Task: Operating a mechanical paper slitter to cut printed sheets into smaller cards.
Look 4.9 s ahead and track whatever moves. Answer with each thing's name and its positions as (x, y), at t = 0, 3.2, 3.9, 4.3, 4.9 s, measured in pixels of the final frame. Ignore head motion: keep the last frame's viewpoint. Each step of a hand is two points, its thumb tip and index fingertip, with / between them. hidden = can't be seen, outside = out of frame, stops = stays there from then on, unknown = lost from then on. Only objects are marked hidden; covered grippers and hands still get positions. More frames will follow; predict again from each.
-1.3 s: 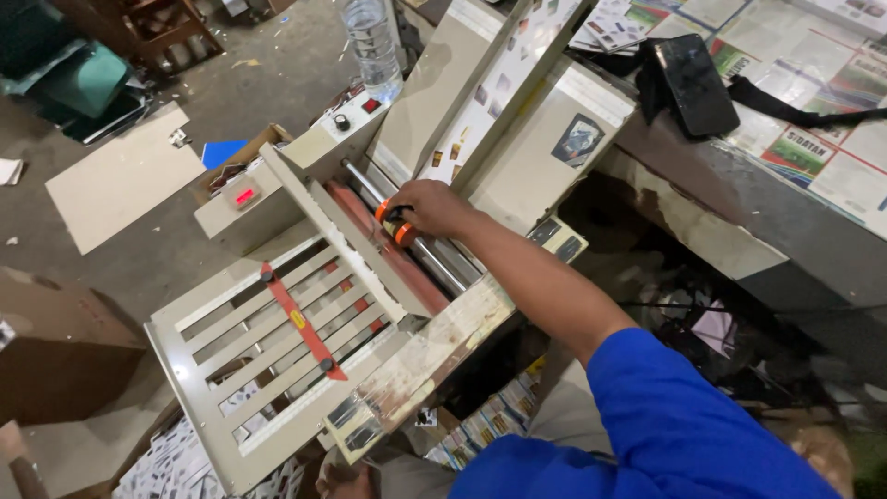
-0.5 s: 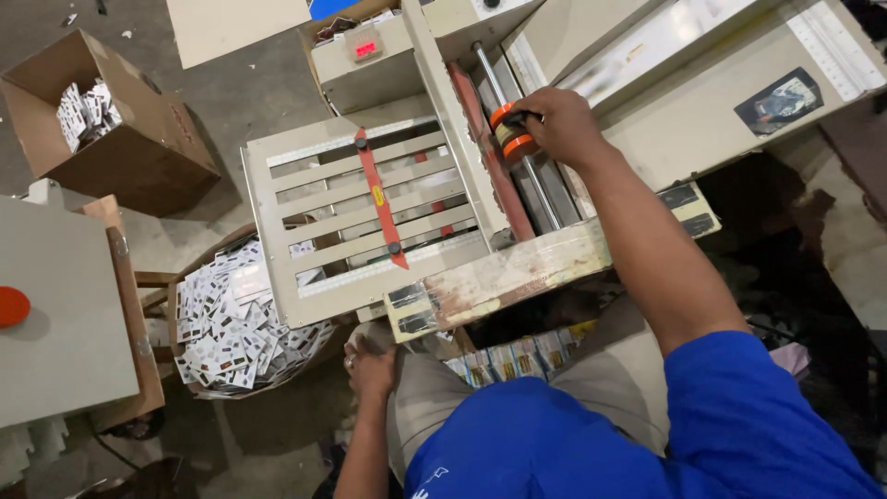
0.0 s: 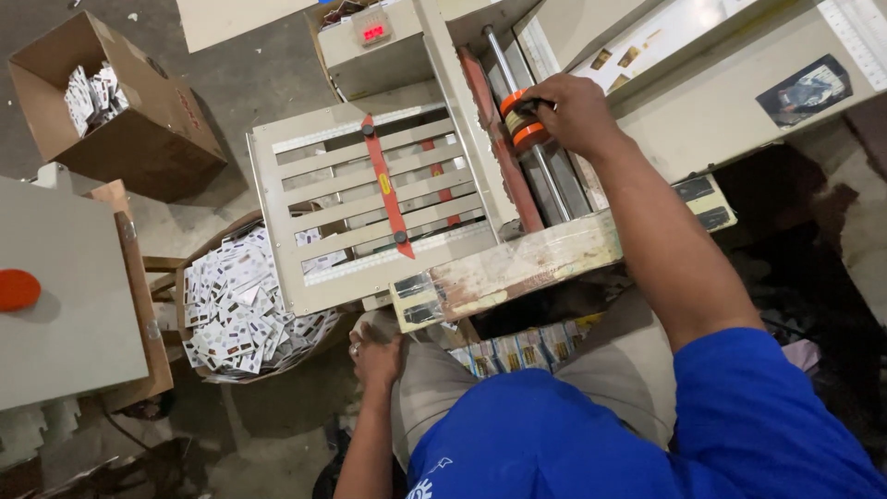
left hand: (400, 336)/(362, 325) (354, 336)/(329, 337) (505, 114)/(476, 69) (490, 119)/(472, 75) (488, 116)/(460, 66)
right hand: (547, 112)/(528, 97) (591, 121)/(559, 96) (535, 107)/(518, 100) (519, 111)/(508, 99) (523, 107)/(509, 98)

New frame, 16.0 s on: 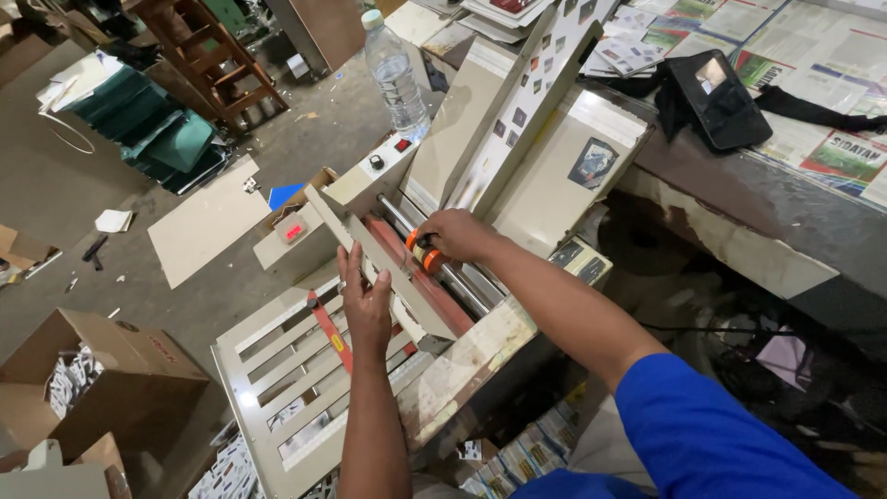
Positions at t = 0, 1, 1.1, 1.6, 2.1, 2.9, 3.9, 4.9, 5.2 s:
orange feed roller with black knob: (424, 249) (424, 251) (424, 252) (422, 251) (440, 251) (443, 252) (436, 252) stops
right hand: (434, 241)/(420, 238) (431, 244)/(419, 240) (431, 244)/(420, 240) (428, 240)/(417, 237) (448, 238)/(437, 233) (446, 240)/(437, 233) (441, 239)/(432, 235) stops

